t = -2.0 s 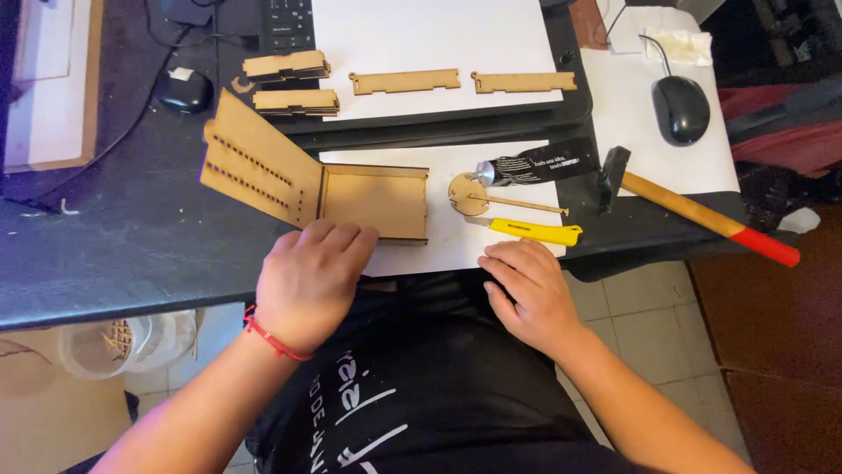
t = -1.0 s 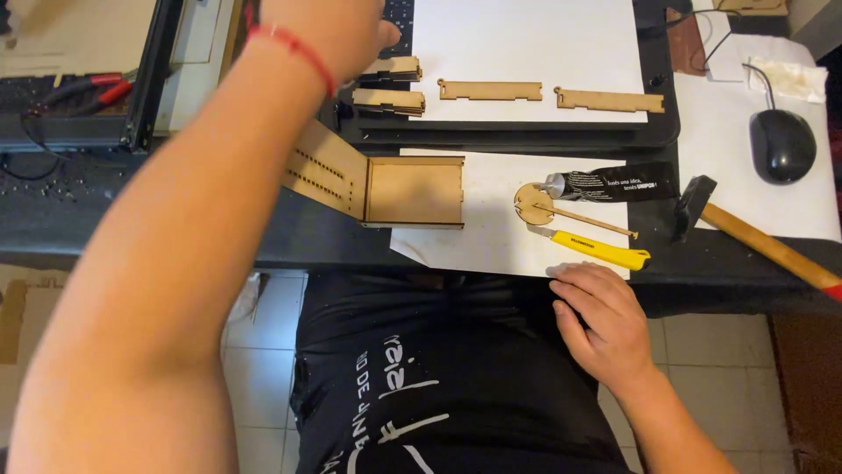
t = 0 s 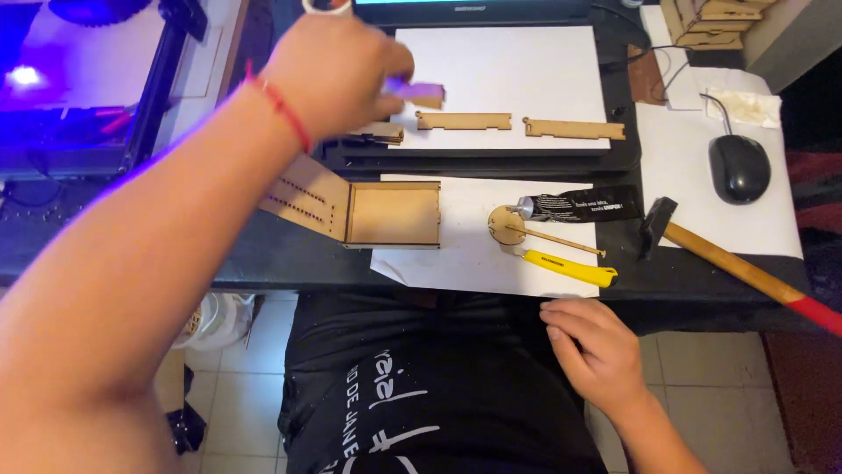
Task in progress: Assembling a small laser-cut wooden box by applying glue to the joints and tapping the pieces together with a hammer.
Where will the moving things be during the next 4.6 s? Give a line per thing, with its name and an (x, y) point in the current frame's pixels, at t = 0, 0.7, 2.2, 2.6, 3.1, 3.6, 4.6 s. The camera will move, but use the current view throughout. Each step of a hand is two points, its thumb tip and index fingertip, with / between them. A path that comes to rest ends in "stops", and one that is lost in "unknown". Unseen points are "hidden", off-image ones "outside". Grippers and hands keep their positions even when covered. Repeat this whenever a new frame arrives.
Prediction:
notched wooden strip: (416, 92) (474, 222) (498, 269) (499, 266) (498, 273) (500, 271) (509, 158)
black glue tube: (579, 205) (579, 205) (557, 204) (556, 203) (557, 205) (556, 206) (572, 204)
left hand: (437, 96)/(382, 87) (426, 203)/(429, 183) (480, 275)/(484, 267) (483, 274)/(482, 271) (483, 280)/(483, 274) (483, 280)/(483, 276) (492, 173)/(511, 150)
right hand: (551, 326)/(541, 318) (496, 253)/(501, 249) (578, 214)/(559, 207) (580, 221)/(576, 215) (575, 226)/(574, 220) (574, 219)/(554, 193) (557, 231)/(552, 234)

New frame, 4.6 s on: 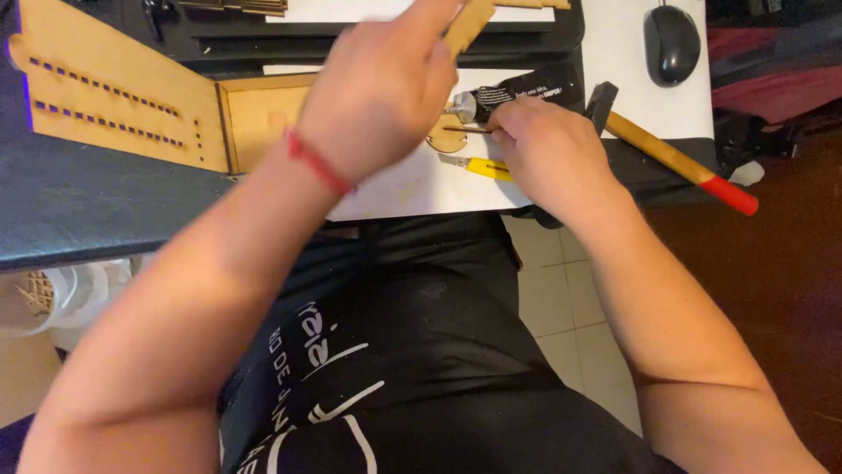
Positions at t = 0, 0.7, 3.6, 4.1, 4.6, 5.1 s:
notched wooden strip: (467, 24) hidden hidden hidden hidden (374, 148)
thin wooden applicator stick: (482, 130) (485, 125) (462, 152) (469, 141) (511, 78) (475, 140)
black glue tube: (520, 95) (513, 93) hidden hidden (498, 110) (498, 110)
left hand: (437, 52)/(460, 15) (473, 91)/(479, 98) unknown
right hand: (505, 131)/(497, 135) (515, 115)/(504, 125) (480, 170)/(472, 171) (488, 164)/(479, 162) (526, 112)/(522, 109) (492, 166)/(493, 156)

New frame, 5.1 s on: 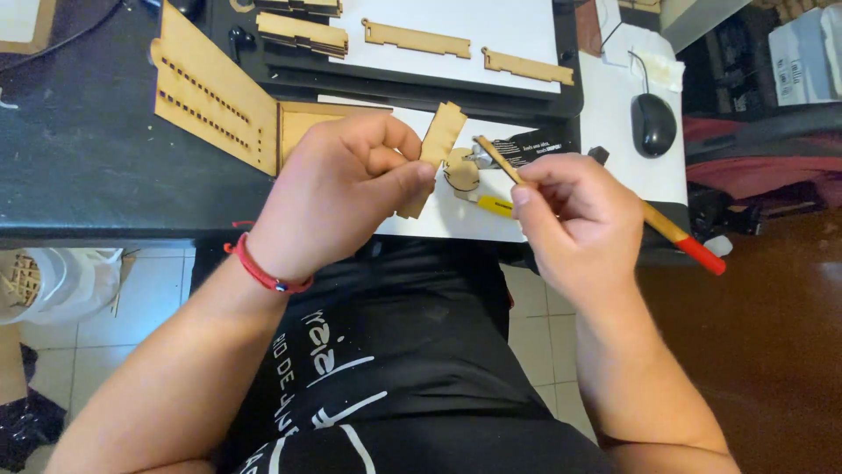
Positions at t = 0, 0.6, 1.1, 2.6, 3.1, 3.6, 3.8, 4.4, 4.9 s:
notched wooden strip: (432, 155) (434, 153) (438, 159) (441, 166) (436, 166) (436, 167) (439, 171) (441, 173) (445, 175)
thin wooden applicator stick: (505, 165) (485, 166) (489, 149) (493, 155) (488, 168) (489, 173) (505, 140) (502, 155) (508, 156)
left hand: (432, 167)/(419, 177) (432, 167)/(423, 172) (437, 170)/(423, 176) (434, 192)/(430, 173) (430, 191)/(424, 171) (429, 193)/(425, 174) (430, 197)/(427, 178) (432, 198)/(431, 180) (436, 200)/(435, 184)
right hand: (520, 184)/(522, 176) (508, 186)/(506, 184) (519, 175)/(510, 170) (525, 173)/(512, 167) (521, 178)/(509, 173) (524, 181)/(511, 177) (541, 159)/(526, 156) (545, 165)/(532, 164) (551, 164)/(542, 169)

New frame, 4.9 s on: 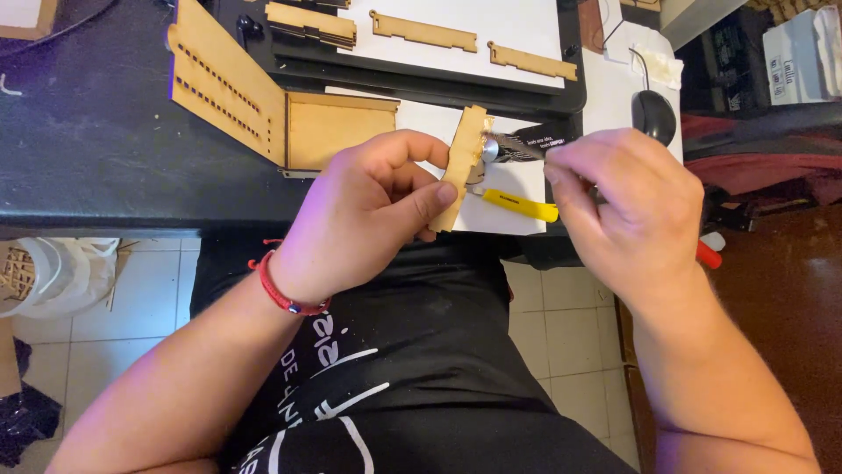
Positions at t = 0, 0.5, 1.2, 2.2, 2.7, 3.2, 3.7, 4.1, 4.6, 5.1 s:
notched wooden strip: (460, 166) (468, 172) (464, 154) (473, 159) (482, 160) (482, 153) (466, 150) (464, 155) stops
thin wooden applicator stick: (522, 147) (524, 160) (502, 197) (513, 202) (517, 194) (499, 218) (511, 226) (521, 211) stops
left hand: (451, 190)/(451, 174) (454, 201)/(459, 177) (450, 177)/(438, 189) (461, 178)/(450, 192) (464, 181)/(455, 196) (471, 171)/(460, 187) (466, 174)/(457, 179) (465, 180)/(457, 180) (468, 185)/(457, 184) (465, 184)/(458, 187)
right hand: (564, 156)/(556, 160) (568, 156)/(559, 166) (537, 195)/(535, 199) (561, 198)/(550, 210) (556, 197)/(548, 205) (535, 214)/(529, 225) (529, 232)/(533, 237) (535, 222)/(539, 228) stops

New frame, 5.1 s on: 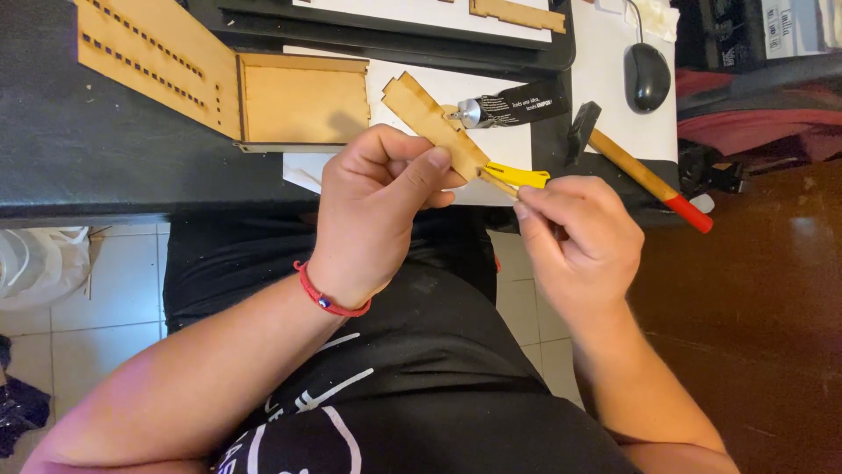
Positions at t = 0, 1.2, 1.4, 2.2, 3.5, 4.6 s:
notched wooden strip: (435, 126) (424, 117) (396, 98) (404, 67) (384, 84) (417, 126)
thin wooden applicator stick: (505, 187) (542, 138) (531, 124) (482, 67) (468, 135) (473, 127)
black glue tube: (516, 105) (516, 105) (516, 105) (494, 113) (510, 105) (510, 105)
left hand: (442, 155)/(434, 158) (425, 145)/(422, 151) (397, 121)/(397, 131) (401, 79)/(400, 88) (386, 109)/(380, 118) (402, 144)/(404, 153)
right hand: (521, 199)/(522, 196) (578, 148)/(566, 144) (555, 144)/(536, 119) (494, 80)/(488, 91) (474, 147)/(468, 158) (489, 142)/(481, 136)

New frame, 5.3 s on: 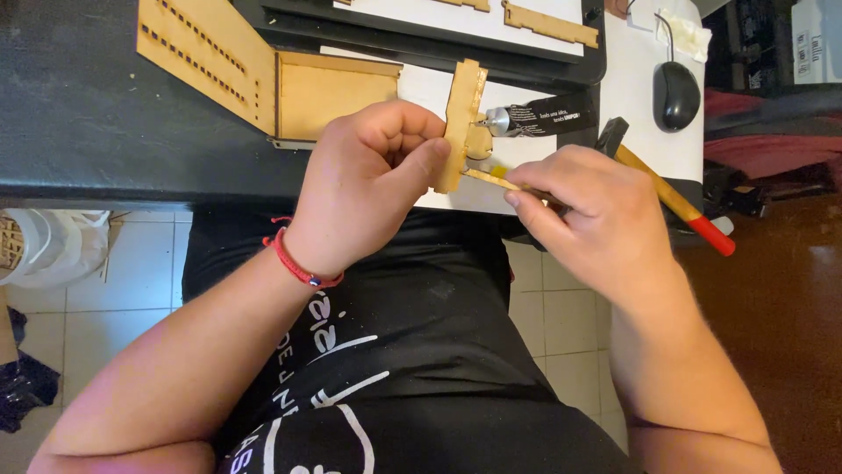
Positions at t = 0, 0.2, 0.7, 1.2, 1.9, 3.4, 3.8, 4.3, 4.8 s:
notched wooden strip: (459, 125) (461, 127) (466, 130) (470, 129) (467, 122) (481, 162) (480, 168) (481, 166) (488, 168)
thin wooden applicator stick: (497, 180) (503, 179) (497, 184) (493, 196) (502, 201) (538, 97) (537, 112) (560, 110) (571, 105)
left hand: (443, 144)/(443, 156) (446, 144)/(447, 155) (448, 147)/(446, 161) (451, 148)/(450, 161) (456, 142)/(449, 157) (451, 183)/(452, 195) (452, 185)/(447, 199) (452, 186)/(444, 200) (458, 191)/(447, 208)
right hand: (513, 188)/(510, 181) (518, 187)/(515, 180) (513, 183)/(512, 185) (514, 195)/(510, 195) (517, 208)/(518, 203) (569, 90)/(569, 88) (563, 101)/(566, 104) (591, 103)/(593, 103) (604, 99)/(599, 98)

